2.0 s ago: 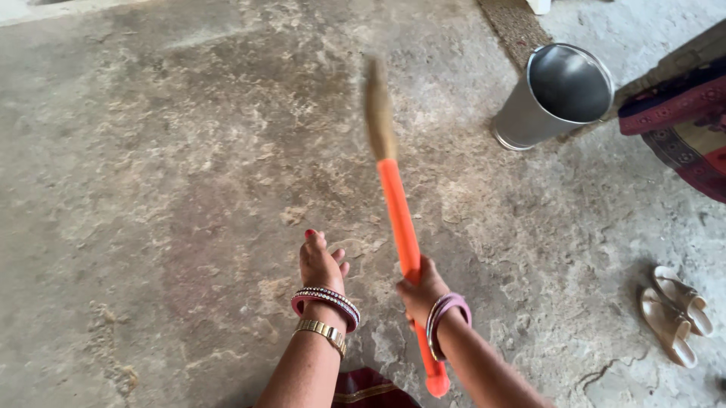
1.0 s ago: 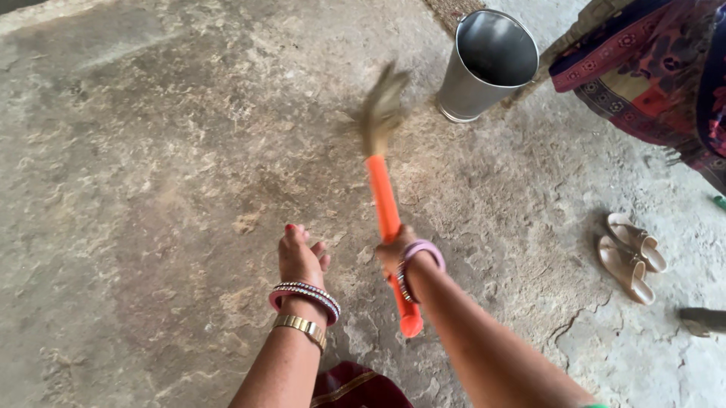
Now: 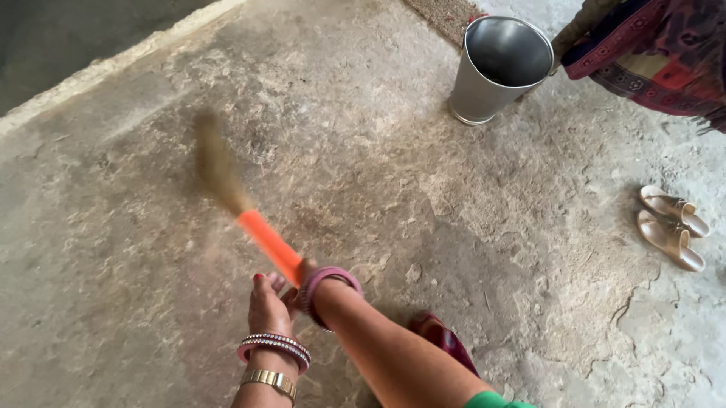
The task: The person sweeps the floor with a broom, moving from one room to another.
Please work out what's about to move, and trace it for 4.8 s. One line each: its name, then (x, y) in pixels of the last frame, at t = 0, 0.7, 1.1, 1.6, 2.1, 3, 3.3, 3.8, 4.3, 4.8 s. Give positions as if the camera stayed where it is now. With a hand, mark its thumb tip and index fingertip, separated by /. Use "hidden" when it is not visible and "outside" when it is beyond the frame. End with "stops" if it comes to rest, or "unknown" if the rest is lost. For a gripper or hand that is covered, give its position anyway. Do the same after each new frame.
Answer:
grass broom with orange handle: (260, 230) (399, 105) (294, 143) (317, 132) (157, 270) outside outside outside outside (50, 397)
left hand: (258, 278)/(273, 272) (360, 167)/(375, 171) (316, 174)/(334, 175) (293, 196)/(312, 194) (216, 328)/(235, 311) outside outside outside outside (141, 393)/(151, 383)
right hand: (309, 279)/(309, 254) (402, 156)/(407, 149) (352, 193)/(346, 173) (335, 184)/(341, 172) (253, 296)/(235, 272) outside outside outside outside outside

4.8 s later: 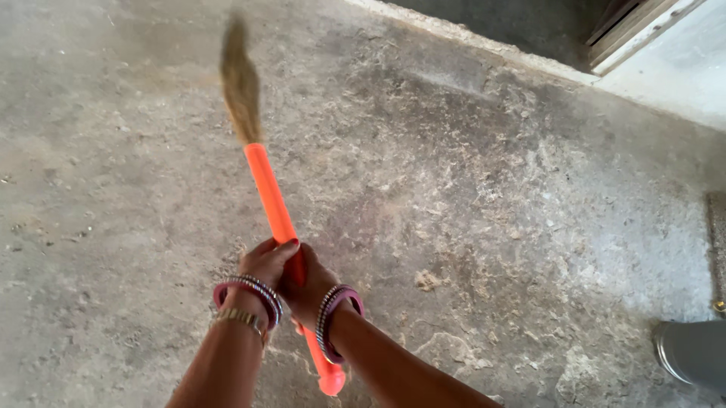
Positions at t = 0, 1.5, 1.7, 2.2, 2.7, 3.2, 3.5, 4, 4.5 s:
grass broom with orange handle: (269, 190) (197, 324) (268, 320) outside outside outside outside (362, 369) (331, 342)
left hand: (290, 243)/(293, 242) (251, 370)/(248, 350) (280, 351)/(284, 339) outside outside outside outside (359, 405)/(350, 375) (347, 401)/(334, 365)
right hand: (275, 282)/(285, 253) outside/(253, 391) outside/(281, 395) outside outside outside outside outside outside

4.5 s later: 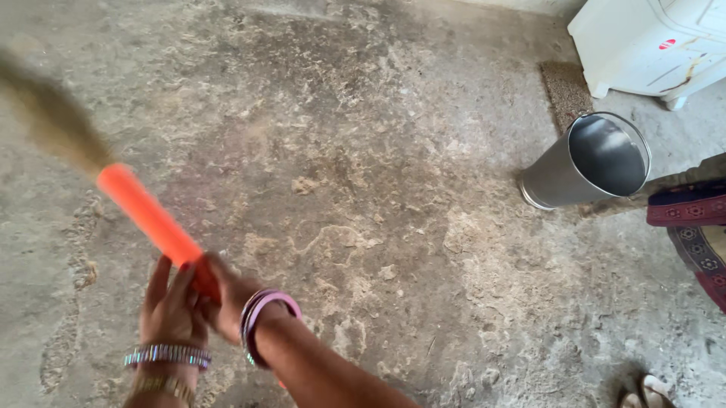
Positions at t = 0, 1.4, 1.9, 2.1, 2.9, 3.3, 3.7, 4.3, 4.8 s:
grass broom with orange handle: (142, 207) (123, 406) (246, 319) (223, 352) (15, 326) outside outside (55, 64) outside
left hand: (187, 268)/(176, 248) outside (219, 362)/(241, 346) (204, 394)/(226, 380) outside/(58, 358) outside/(25, 292) outside/(17, 262) (14, 110)/(68, 114) outside
right hand: (201, 307)/(193, 271) outside outside/(256, 386) outside (87, 405)/(94, 352) (39, 331)/(38, 282) (37, 267)/(32, 232) (73, 123)/(77, 110) (6, 127)/(2, 101)

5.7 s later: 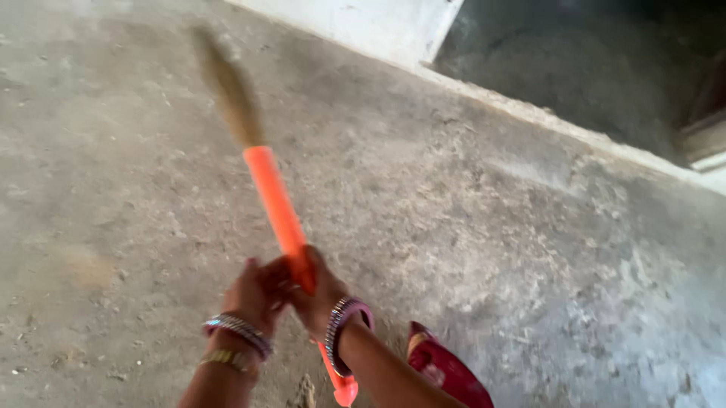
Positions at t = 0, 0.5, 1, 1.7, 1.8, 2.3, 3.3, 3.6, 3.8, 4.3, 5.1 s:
grass broom with orange handle: (275, 198) (240, 156) (323, 136) (303, 97) (306, 101) (277, 105) (402, 121) (507, 151) (555, 165) (641, 180) (709, 183)
left hand: (250, 259)/(286, 257) (236, 211)/(272, 208) (287, 176)/(315, 186) (272, 159)/(306, 156) (271, 155)/(305, 154) (254, 167)/(294, 167) (369, 161)/(389, 188) (459, 168)/(467, 210) (507, 180)/(511, 226) (568, 177)/(562, 212) (646, 181)/(637, 213)
right hand: (291, 292)/(301, 248) (287, 218)/(277, 196) (318, 193)/(327, 176) (317, 162)/(324, 138) (315, 161)/(319, 143) (316, 176)/(315, 141) (425, 198)/(420, 167) (497, 227)/(510, 199) (543, 254)/(555, 227) (613, 220)/(614, 218) (679, 219)/(677, 217)

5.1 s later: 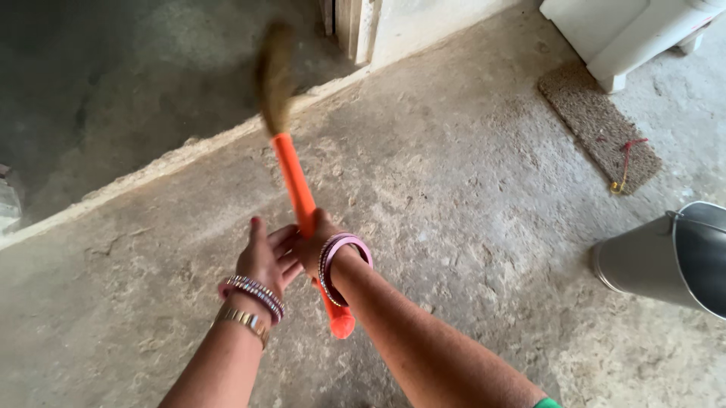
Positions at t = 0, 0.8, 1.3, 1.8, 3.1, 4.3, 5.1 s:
grass broom with orange handle: (294, 175) (321, 127) (321, 62) (275, 37) outside outside outside
left hand: (252, 218)/(295, 227) (272, 158)/(312, 172) (267, 99)/(306, 117) (240, 82)/(280, 100) (247, 6)/(288, 36) outside outside
right hand: (293, 244)/(308, 221) (316, 191)/(332, 181) (310, 137)/(330, 112) (295, 106)/(303, 84) (295, 30)/(297, 23) outside outside

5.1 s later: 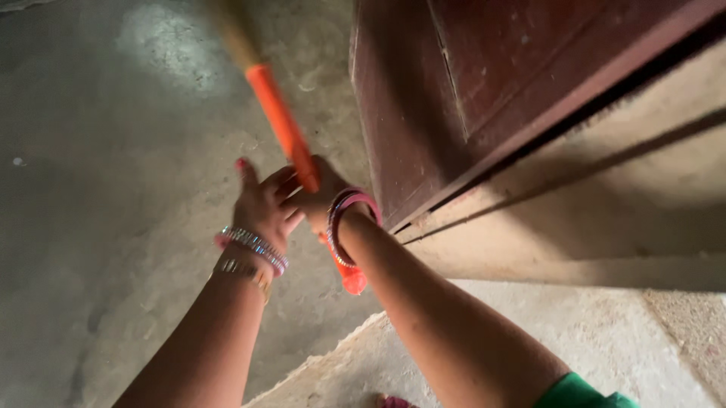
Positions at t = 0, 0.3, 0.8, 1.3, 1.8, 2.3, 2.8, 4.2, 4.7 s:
grass broom with orange handle: (280, 118) (308, 116) (263, 84) (186, 102) (196, 78) (159, 83) (297, 43) (160, 1) (143, 39)
left hand: (242, 160)/(297, 168) (259, 138)/(301, 162) (217, 131)/(275, 143) (151, 132)/(213, 154) (153, 119)/(214, 133) (134, 114)/(194, 132) (219, 56)/(273, 89) (109, 29)/(178, 57) (94, 74)/(164, 93)
right hand: (300, 197)/(296, 170) (307, 183)/(317, 169) (280, 164)/(282, 144) (191, 174)/(208, 164) (195, 154)/(212, 133) (178, 150)/(189, 148) (266, 91)/(287, 87) (177, 61)/(188, 46) (165, 97)/(180, 82)

